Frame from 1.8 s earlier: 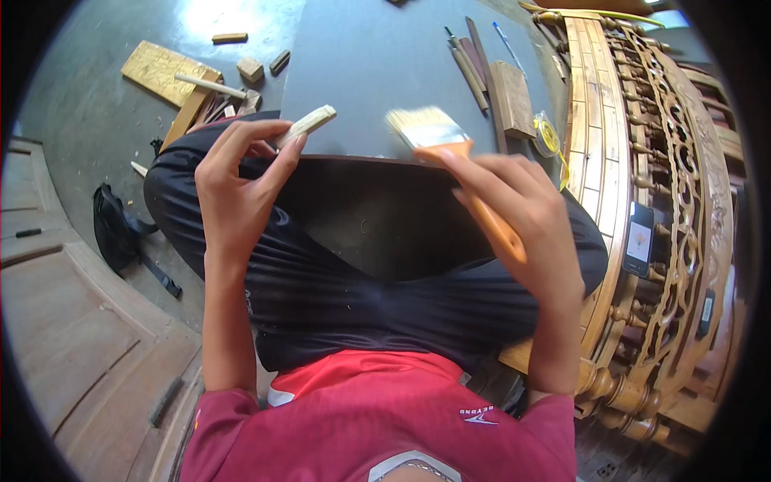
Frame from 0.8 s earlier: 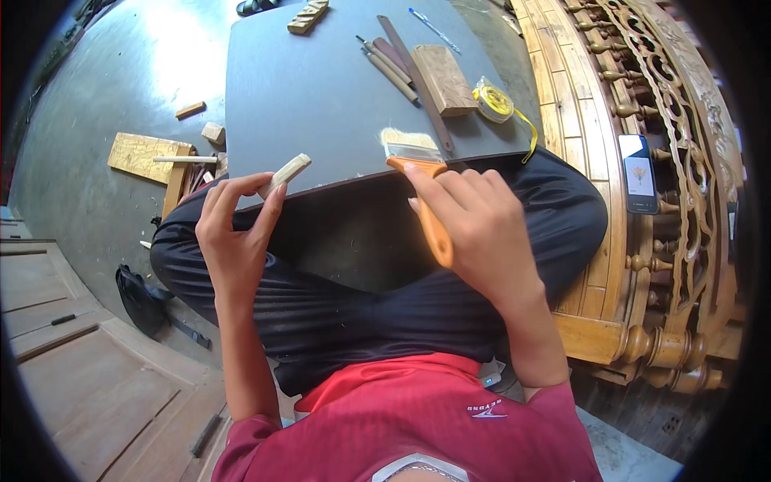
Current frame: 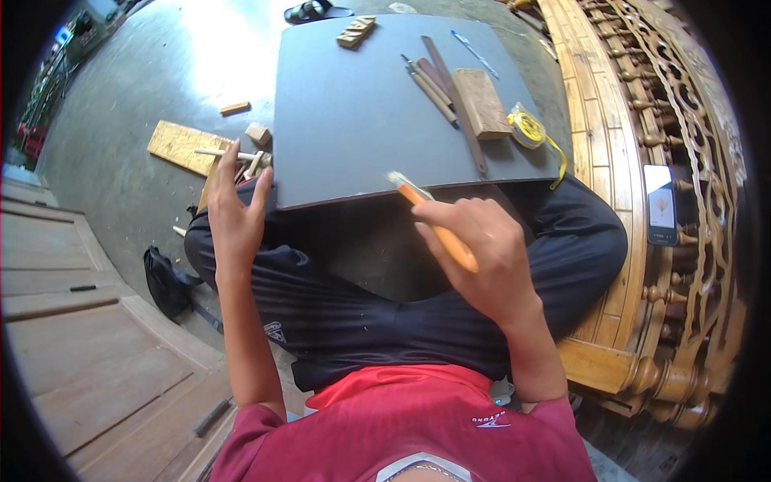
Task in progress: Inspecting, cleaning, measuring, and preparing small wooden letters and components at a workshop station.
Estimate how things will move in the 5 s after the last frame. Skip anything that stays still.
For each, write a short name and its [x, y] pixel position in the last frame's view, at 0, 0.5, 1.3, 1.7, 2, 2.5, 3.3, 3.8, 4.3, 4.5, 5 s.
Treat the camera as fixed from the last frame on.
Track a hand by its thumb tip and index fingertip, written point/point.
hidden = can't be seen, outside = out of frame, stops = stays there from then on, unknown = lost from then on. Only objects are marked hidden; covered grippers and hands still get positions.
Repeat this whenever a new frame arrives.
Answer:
orange-handled paintbrush: [428, 212] [377, 119] [377, 110] stops
left hand: [269, 170]/[240, 144] [312, 178]/[296, 146] [275, 325]/[288, 288] [199, 200]/[198, 173] [208, 190]/[209, 181] [197, 207]/[190, 195] [220, 262]/[211, 249] [246, 263]/[241, 248] [216, 222]/[213, 204] [170, 195]/[170, 175] [324, 43]/[337, 35]
right hand: [430, 228]/[430, 209] [420, 191]/[405, 120] [494, 358]/[498, 329] [619, 261]/[637, 226] [605, 225]/[595, 192] [448, 98]/[428, 84] [395, 3]/[390, 2] [449, 20]/[451, 9] [405, 7]/outside [418, 0]/outside [491, 52]/[497, 55]

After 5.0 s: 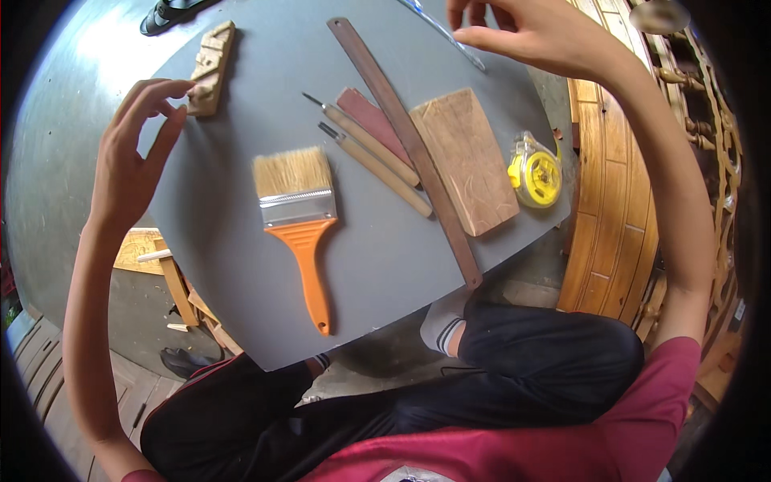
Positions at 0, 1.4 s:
yellow tape measure: [535, 175] [561, 103]
left hand: [179, 115]/[190, 87] [288, 27]/outside
right hand: [469, 33]/[475, 25] [561, 115]/[562, 76]

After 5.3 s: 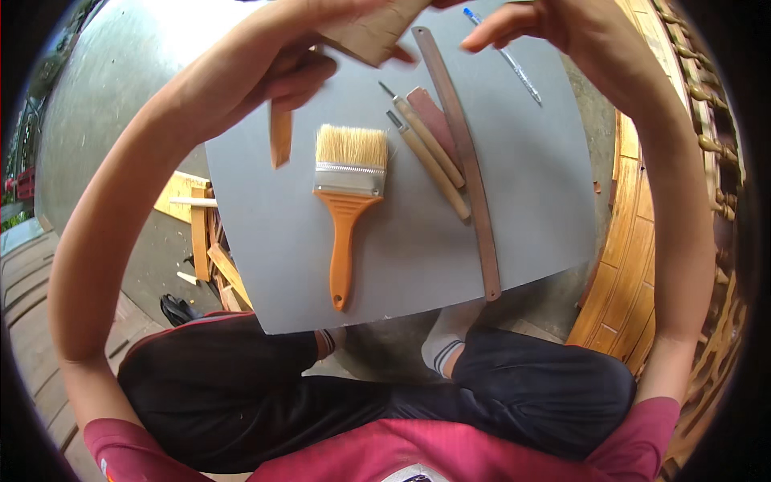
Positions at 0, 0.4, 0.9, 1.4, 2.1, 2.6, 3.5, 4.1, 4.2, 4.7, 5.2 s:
rectangular brown wood block: [379, 27] [156, 95] [210, 220] [217, 217] [214, 229] stops
short orange-brown wood stick: [281, 130] [145, 195] [206, 265] [236, 293] stops
saw blade, carving knives and sandpaper bunch: [446, 151] [446, 151] [446, 151] [477, 115] [223, 144] [210, 106] hidden hidden hidden hidden [206, 90]
carved wooden VAN letter block: [300, 56] [300, 56] [300, 56] [300, 56] [300, 56] [300, 56] [315, 42] [207, 53] [206, 66] [211, 52] [216, 38]
blue ballpoint pen: [506, 57] [506, 57] [506, 57] [506, 57] [506, 57] [506, 57] [510, 58] [512, 59] [498, 58] [446, 45] [349, 78]
left hand: [331, 9]/[352, 63] [133, 126]/[164, 138] [216, 235]/[215, 232] [215, 238]/[203, 223] [203, 56]/[227, 56] [208, 89]/[213, 92] [233, 29]/[247, 34] [199, 53]/[208, 55] [203, 64]/[210, 66] [209, 42]/[210, 20] [282, 124]/[283, 104]

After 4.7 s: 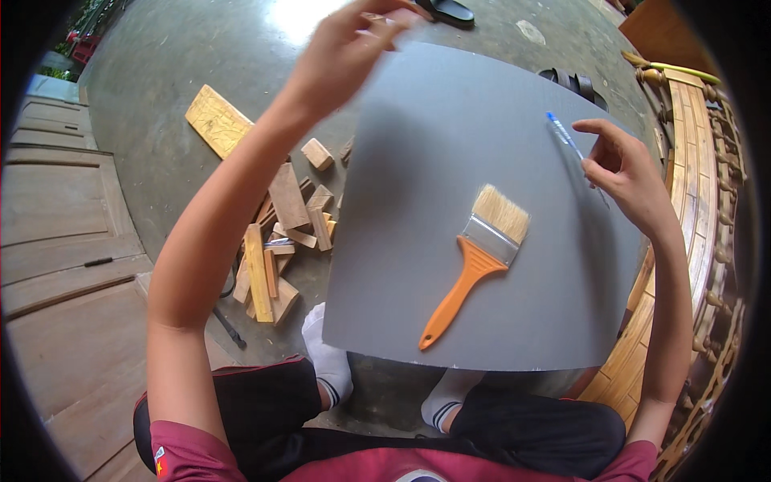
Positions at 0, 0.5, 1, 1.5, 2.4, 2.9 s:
orange-handled paintbrush: [478, 261] [478, 261] [478, 261] [450, 228] [190, 236] [190, 236]
rectangular brown wood block: [287, 195] [287, 195] [287, 195] [287, 195] [299, 174] [316, 187]
blue ballpoint pen: [576, 153] [515, 147] [318, 84] [377, 22] stops
left hand: [427, 30]/[416, 6] [482, 165]/[477, 143] [321, 94]/[318, 93] [348, 100]/[341, 62] [248, 236]/[231, 220] [250, 165]/[255, 172]
right hand: [596, 163]/[586, 137] [531, 168]/[517, 108] [533, 276]/[472, 215] [510, 247]/[482, 183] [300, 207]/[301, 155] [267, 148]/[294, 125]

